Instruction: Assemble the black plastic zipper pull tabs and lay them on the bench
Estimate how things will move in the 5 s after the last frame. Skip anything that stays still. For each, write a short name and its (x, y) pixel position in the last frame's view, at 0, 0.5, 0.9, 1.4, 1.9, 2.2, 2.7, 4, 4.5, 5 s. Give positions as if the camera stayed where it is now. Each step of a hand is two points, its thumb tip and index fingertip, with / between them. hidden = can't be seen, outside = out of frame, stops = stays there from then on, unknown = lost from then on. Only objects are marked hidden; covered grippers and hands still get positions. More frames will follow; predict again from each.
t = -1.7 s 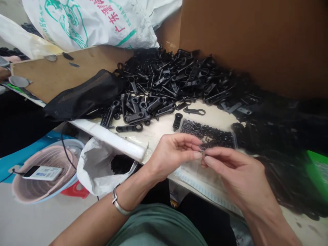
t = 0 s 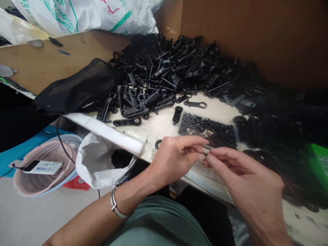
black plastic pull tab with ring end: (159, 144) (159, 144) (159, 144) (159, 144) (176, 147) (173, 149) (179, 145) (188, 162) stops
tiny black pin with spring: (206, 154) (207, 156) (199, 155) (194, 156) (196, 154) (191, 154) (206, 155) (201, 167) (195, 164) hidden
left hand: (206, 155)/(209, 143) (204, 157)/(208, 148) (197, 157)/(201, 155) (191, 159)/(195, 151) (164, 148)/(175, 141) (162, 154)/(169, 140) (175, 154)/(187, 156) (181, 166)/(183, 168) stops
right hand: (208, 157)/(211, 151) (208, 158)/(204, 155) (204, 157)/(197, 160) (196, 158)/(193, 162) (199, 156)/(196, 158) (195, 155)/(193, 157) (206, 158)/(206, 156) (205, 169)/(203, 174) (200, 168)/(198, 172) (195, 169)/(196, 180)

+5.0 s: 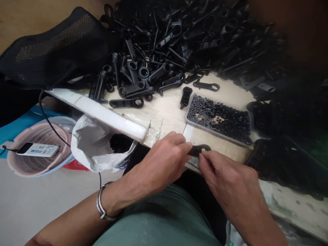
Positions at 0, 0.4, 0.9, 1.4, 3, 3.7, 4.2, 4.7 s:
black plastic pull tab with ring end: (196, 150) (196, 151) (194, 149) (195, 148) (206, 149) outside outside hidden
black plastic pull tab with ring end: (186, 97) (186, 97) (186, 97) (186, 97) (186, 97) (186, 97) (187, 92) (180, 123)
left hand: (189, 155)/(191, 156) (189, 155)/(190, 158) (189, 154)/(191, 158) (180, 153)/(198, 158) (182, 156)/(206, 154) (190, 145)/(202, 141) (182, 103)/(184, 108) (165, 129)/(175, 128)
right hand: (205, 158)/(204, 169) (206, 155)/(208, 164) (211, 162)/(205, 168) (206, 150)/(210, 166) (222, 146)/(215, 141) outside unknown

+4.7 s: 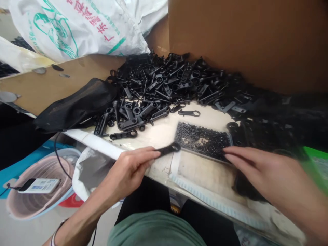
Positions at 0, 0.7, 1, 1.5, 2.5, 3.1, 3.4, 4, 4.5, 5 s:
black plastic pull tab with ring end: (166, 150) (171, 167) (171, 167) (169, 167) (175, 168) stops
tiny black pin with spring: hidden hidden hidden hidden hidden (214, 147) (218, 153) (216, 156) (215, 155) (199, 155)
left hand: (153, 157)/(162, 154) (162, 170)/(171, 166) (164, 169)/(171, 169) (163, 167)/(168, 171) (168, 150)/(171, 156) (176, 130)/(180, 137) (181, 127)/(184, 133) (183, 125)/(187, 131) (184, 128)/(186, 129) (204, 156)/(191, 145)

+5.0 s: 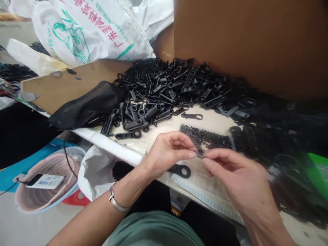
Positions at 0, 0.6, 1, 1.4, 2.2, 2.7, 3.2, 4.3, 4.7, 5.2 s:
tiny black pin with spring: (201, 156) (198, 158) (198, 161) (199, 155) (200, 137) (202, 143) (202, 146) (201, 151) (201, 152) (201, 154)
left hand: (205, 157)/(193, 147) (199, 160)/(197, 158) (195, 164)/(197, 165) (200, 156)/(198, 155) (199, 140)/(202, 139) (208, 146)/(201, 138) (211, 151)/(201, 142) (210, 154)/(200, 147) (204, 155)/(200, 149) (199, 155)/(203, 154)
right hand: (202, 159)/(204, 157) (199, 158)/(201, 158) (197, 162)/(201, 163) (197, 156)/(202, 155) (199, 138)/(203, 136) (203, 145)/(207, 142) (202, 151)/(204, 146) (201, 155)/(205, 151) (202, 154)/(204, 152) (202, 156)/(201, 154)

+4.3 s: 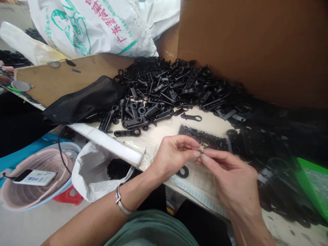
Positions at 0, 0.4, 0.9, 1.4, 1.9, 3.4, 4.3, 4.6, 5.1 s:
black plastic pull tab with ring end: (181, 172) (181, 172) (181, 172) (172, 169) (173, 172) (172, 169) (184, 166) stops
tiny black pin with spring: (201, 152) (201, 153) (201, 155) (192, 172) (184, 173) hidden hidden hidden hidden
left hand: (210, 155)/(201, 148) (204, 156)/(201, 149) (199, 156)/(203, 154) (165, 171)/(177, 169) (167, 174)/(173, 177) (166, 173)/(174, 174) (180, 177)/(181, 186) (179, 176)/(180, 184) (177, 176)/(182, 184)
right hand: (201, 156)/(204, 151) (202, 155)/(203, 153) (202, 156)/(200, 154) (195, 173)/(194, 175) (189, 176)/(188, 181) (186, 176)/(189, 185) (188, 165)/(194, 157) (190, 167)/(191, 164) (186, 165)/(189, 166)

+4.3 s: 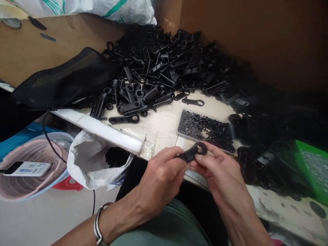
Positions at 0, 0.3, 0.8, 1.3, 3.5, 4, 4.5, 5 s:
black plastic pull tab with ring end: hidden hidden hidden hidden (180, 101) (179, 149) (176, 149) (176, 149)
left hand: (184, 163)/(186, 172) (183, 162)/(185, 170) (181, 162)/(187, 170) (183, 163)/(189, 171) (176, 106)/(176, 106) (169, 150)/(183, 147) (172, 155)/(181, 142) (171, 155)/(177, 143)
right hand: (194, 151)/(198, 143) (196, 153)/(196, 149) (192, 151)/(193, 152) (192, 150)/(192, 151) (239, 135)/(231, 132) (210, 132)/(207, 134) unknown

